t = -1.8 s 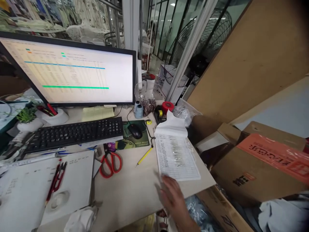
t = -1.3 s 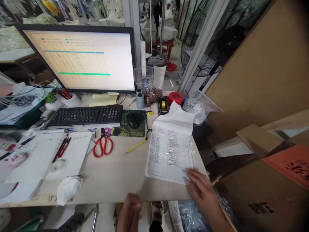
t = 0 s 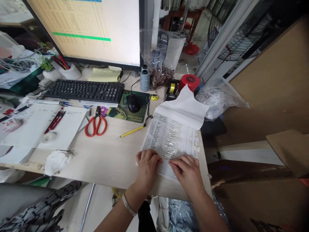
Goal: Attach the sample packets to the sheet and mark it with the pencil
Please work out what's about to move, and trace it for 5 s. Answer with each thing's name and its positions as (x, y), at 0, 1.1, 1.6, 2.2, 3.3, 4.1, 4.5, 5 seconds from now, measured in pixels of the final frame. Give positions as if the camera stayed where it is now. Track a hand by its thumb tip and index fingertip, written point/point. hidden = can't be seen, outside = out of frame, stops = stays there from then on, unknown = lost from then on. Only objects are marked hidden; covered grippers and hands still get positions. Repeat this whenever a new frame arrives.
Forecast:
left hand: (159, 159)/(161, 161) (158, 163)/(161, 165) (171, 161)/(173, 163) (172, 163)/(171, 160) (163, 161)/(169, 160) stops
right hand: (171, 162)/(170, 163) (172, 162)/(170, 159) (183, 168)/(182, 165) (179, 165)/(177, 164) (177, 164)/(177, 166) (169, 91)/(168, 97) (171, 91)/(166, 94) (168, 96)/(165, 98)

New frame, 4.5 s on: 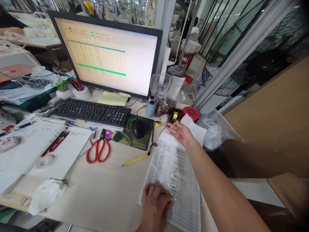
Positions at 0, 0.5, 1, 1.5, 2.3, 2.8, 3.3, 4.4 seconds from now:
strip of clear tape: hidden hidden hidden (173, 125) (173, 125) (176, 128) (183, 208) (177, 204)
right hand: (175, 121)/(171, 122) (172, 124)/(169, 126) (173, 124)/(170, 126) (172, 124)/(169, 125) (171, 122)/(171, 125) (173, 124)/(173, 126) (191, 212)/(196, 225) (181, 204)/(187, 219)

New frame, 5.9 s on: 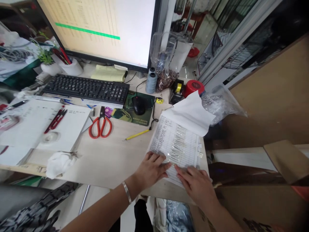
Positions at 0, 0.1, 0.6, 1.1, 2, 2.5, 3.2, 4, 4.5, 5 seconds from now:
yellow pen on a coiled cord: (138, 135) (138, 135) (138, 135) (175, 138) (188, 185) (179, 171) (175, 178) (172, 180) stops
left hand: (169, 175)/(172, 164) (169, 174)/(172, 164) (150, 184)/(154, 174) (154, 204)/(155, 174) (154, 200)/(156, 173) stops
right hand: (180, 176)/(174, 166) (182, 175)/(177, 167) (149, 132)/(146, 131) (178, 151)/(172, 144) (190, 165)/(178, 169) (165, 164)/(171, 166) (161, 167)/(161, 168) (159, 165)/(161, 171) stops

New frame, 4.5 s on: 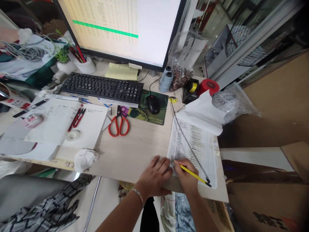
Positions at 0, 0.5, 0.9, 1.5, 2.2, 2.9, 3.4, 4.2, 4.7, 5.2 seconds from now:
yellow pen on a coiled cord: (193, 175) (191, 174) (199, 179) (195, 176) (195, 177) (196, 177) stops
right hand: (176, 161)/(177, 165) (174, 161)/(176, 166) (181, 163)/(182, 168) (178, 162)/(180, 167) (179, 162)/(180, 168) (179, 162)/(181, 168) (180, 162)/(182, 168) stops

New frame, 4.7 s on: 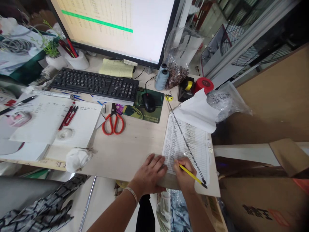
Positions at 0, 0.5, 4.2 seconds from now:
yellow pen on a coiled cord: (191, 175) (192, 174) (169, 115)
left hand: (165, 191)/(167, 168) (166, 191)/(167, 168) outside/(103, 227)
right hand: (176, 160)/(178, 167) (176, 160)/(178, 167) (153, 181)/(154, 182)

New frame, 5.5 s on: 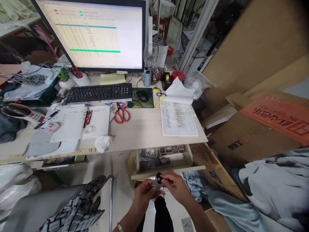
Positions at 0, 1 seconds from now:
small clear and black packet: (158, 180) (172, 178)
left hand: (158, 186)/(158, 184) (174, 184)/(171, 181)
right hand: (163, 179)/(159, 177) (175, 179)/(174, 179)

